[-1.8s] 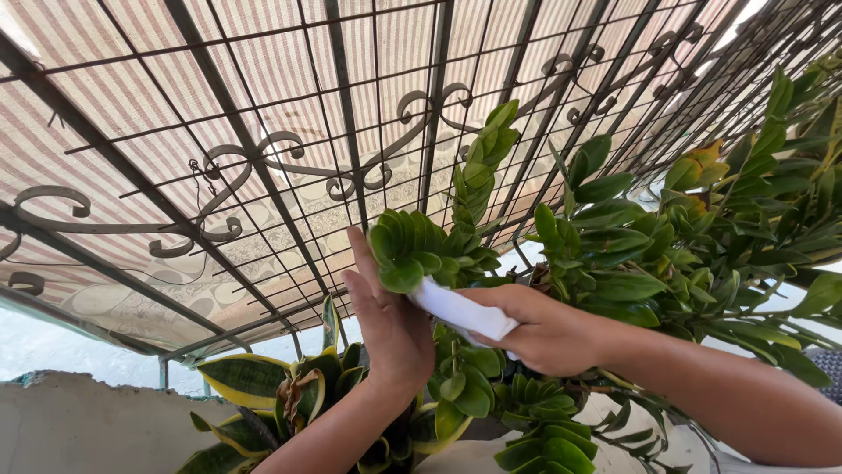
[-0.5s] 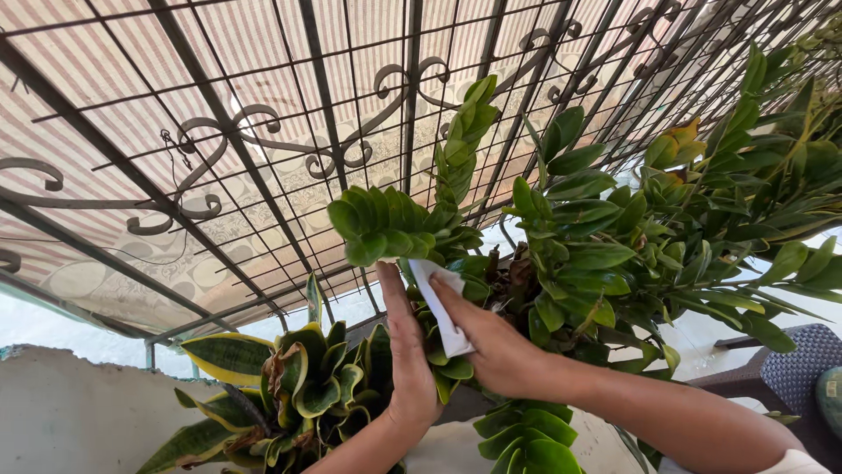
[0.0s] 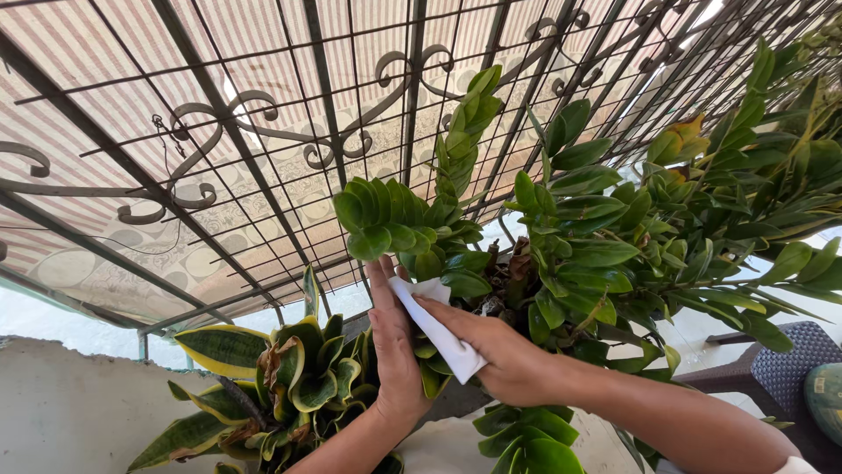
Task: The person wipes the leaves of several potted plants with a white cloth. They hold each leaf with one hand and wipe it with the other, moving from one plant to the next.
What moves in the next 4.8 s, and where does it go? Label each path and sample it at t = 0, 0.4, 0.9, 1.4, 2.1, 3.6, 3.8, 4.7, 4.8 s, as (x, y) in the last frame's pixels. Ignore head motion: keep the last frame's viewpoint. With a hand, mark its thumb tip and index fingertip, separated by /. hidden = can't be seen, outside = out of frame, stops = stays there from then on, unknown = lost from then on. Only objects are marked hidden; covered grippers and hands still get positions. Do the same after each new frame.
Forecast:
white cloth: (438, 327) (515, 242) (454, 267) (444, 294) (516, 245) (557, 242) (519, 267) (456, 319) (461, 319)
left hand: (370, 311)/(368, 258) (362, 301)/(371, 254) (376, 300)/(393, 256) (389, 301)/(407, 255) (372, 309)/(393, 263) (371, 324)/(399, 270) (377, 326)/(407, 274) (392, 333)/(419, 282) (389, 330)/(420, 280)
right hand: (455, 363)/(417, 294) (525, 270)/(532, 226) (464, 307)/(452, 243) (452, 322)/(427, 255) (518, 273)/(513, 219) (557, 286)/(547, 264) (523, 299)/(517, 242) (465, 344)/(436, 287) (473, 341)/(443, 286)

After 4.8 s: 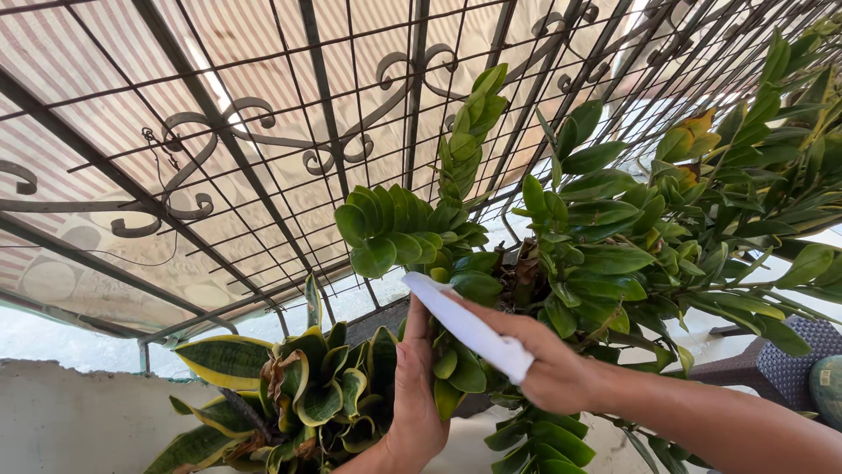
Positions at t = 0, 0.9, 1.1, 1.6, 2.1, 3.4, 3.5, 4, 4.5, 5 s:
white cloth: (467, 327) (466, 320) (467, 327) (522, 270) (468, 339) (469, 356) (465, 355) (458, 378) (611, 275) (464, 365)
left hand: (394, 341)/(424, 285) (406, 346)/(427, 289) (406, 345)/(426, 292) (394, 340)/(417, 288) (403, 350)/(423, 290) (399, 358)/(420, 297) (400, 357)/(423, 295) (385, 344)/(413, 292) (356, 335)/(404, 284) (368, 343)/(415, 282)
right hand: (479, 349)/(448, 293) (470, 346)/(447, 290) (473, 360)/(441, 293) (530, 306)/(516, 237) (494, 367)/(451, 310) (492, 383)/(451, 325) (482, 385)/(447, 324) (472, 426)/(435, 343) (613, 298)/(610, 241) (497, 397)/(448, 333)

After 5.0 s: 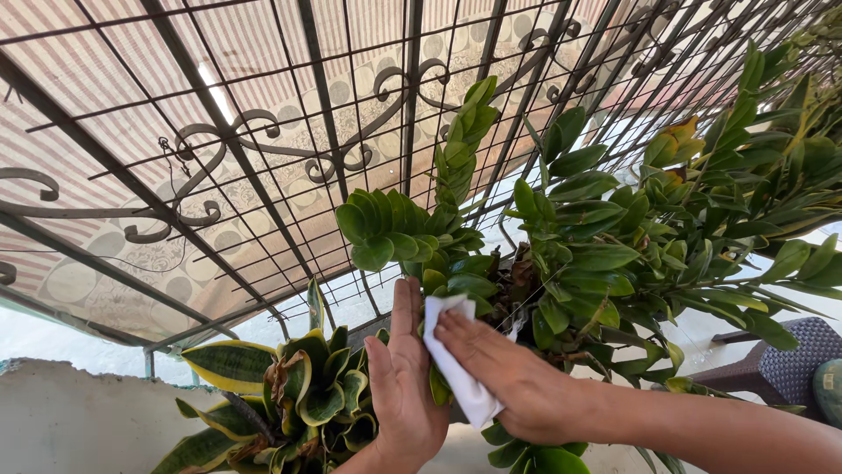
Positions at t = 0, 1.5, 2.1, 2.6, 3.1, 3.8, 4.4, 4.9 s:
white cloth: (458, 359) (792, 355) (667, 398) (646, 402) (564, 422) outside outside (723, 385)
left hand: (363, 336)/(409, 280) (386, 463)/(401, 315) outside/(473, 395) outside outside outside outside outside
right hand: (491, 390)/(442, 328) (820, 406)/(801, 342) (688, 440)/(699, 400) (653, 432)/(658, 401) (576, 449)/(553, 392) outside outside (687, 436)/(698, 408)

